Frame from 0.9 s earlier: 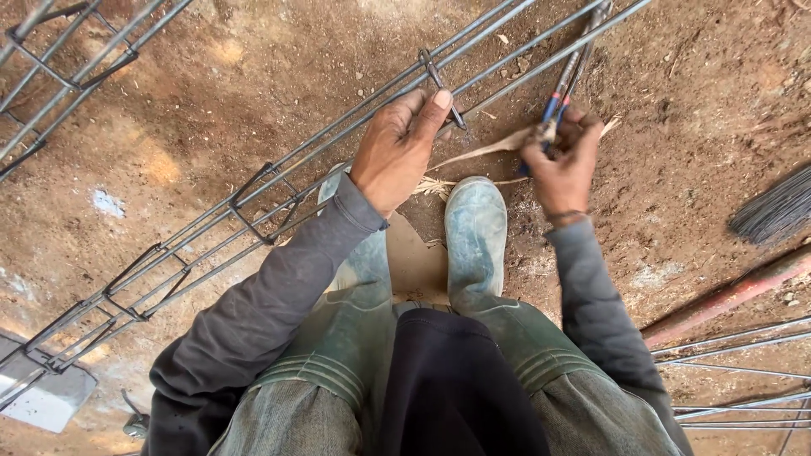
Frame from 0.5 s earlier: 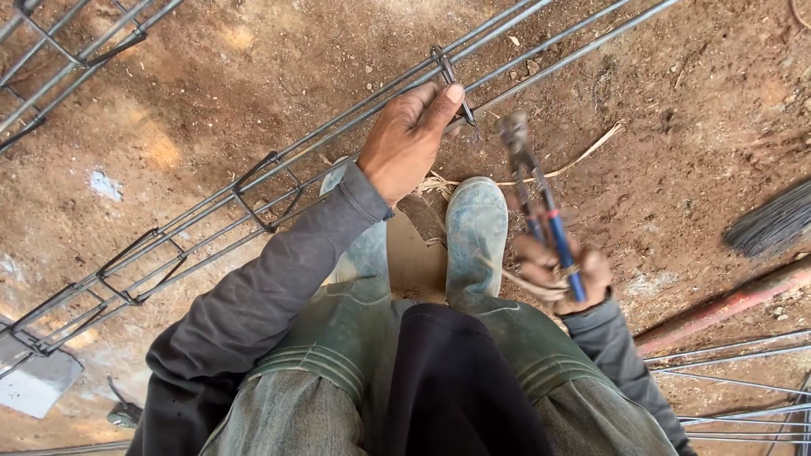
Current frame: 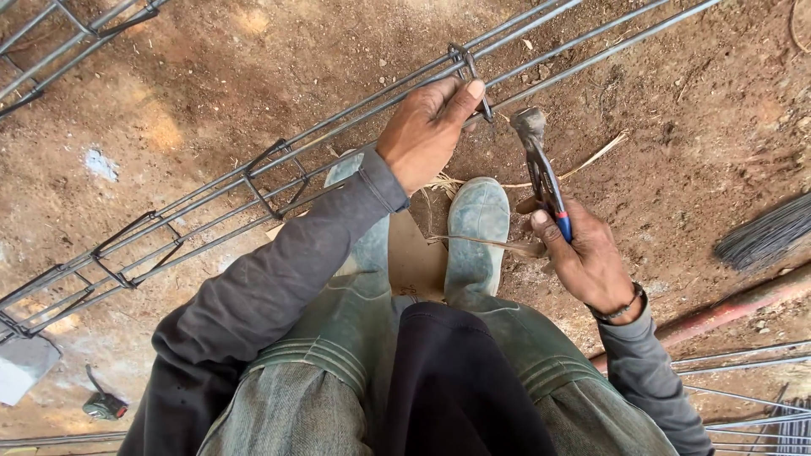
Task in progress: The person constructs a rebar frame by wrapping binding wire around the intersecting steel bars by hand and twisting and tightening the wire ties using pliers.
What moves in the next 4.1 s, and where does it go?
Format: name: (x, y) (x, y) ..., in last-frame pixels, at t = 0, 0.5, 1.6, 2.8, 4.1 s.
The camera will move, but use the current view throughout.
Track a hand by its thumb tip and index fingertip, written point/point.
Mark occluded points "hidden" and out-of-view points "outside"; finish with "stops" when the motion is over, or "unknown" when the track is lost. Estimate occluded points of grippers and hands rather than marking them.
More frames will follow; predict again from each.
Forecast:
blue-handled steel pliers: (542, 175) (531, 173) (514, 181) (512, 163) (521, 165)
thin dry straw strip: (497, 243) (499, 237) (505, 262) (494, 231) (498, 234)
right hand: (533, 220)/(528, 206) (532, 218)/(539, 157) (535, 216)/(509, 230) (523, 196)/(521, 176) (542, 198)/(536, 185)

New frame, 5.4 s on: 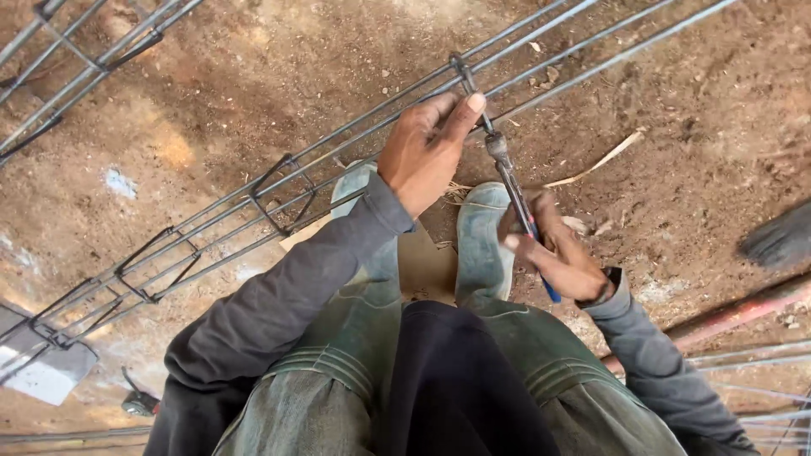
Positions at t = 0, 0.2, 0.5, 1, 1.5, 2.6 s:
blue-handled steel pliers: (517, 203) (507, 189) (514, 203) (533, 169) stops
thin dry straw strip: (568, 223) (546, 216) (515, 207) stops
left hand: (474, 102)/(474, 125) (467, 96)/(461, 129) (475, 86)/(474, 114) (476, 92)/(460, 136) (476, 92)/(461, 136) (483, 87)/(470, 129)
right hand: (515, 235)/(509, 227) (520, 215)/(509, 235) (523, 239)/(504, 234) (549, 200)/(556, 166) (533, 193)/(555, 160) (535, 204)/(564, 157)

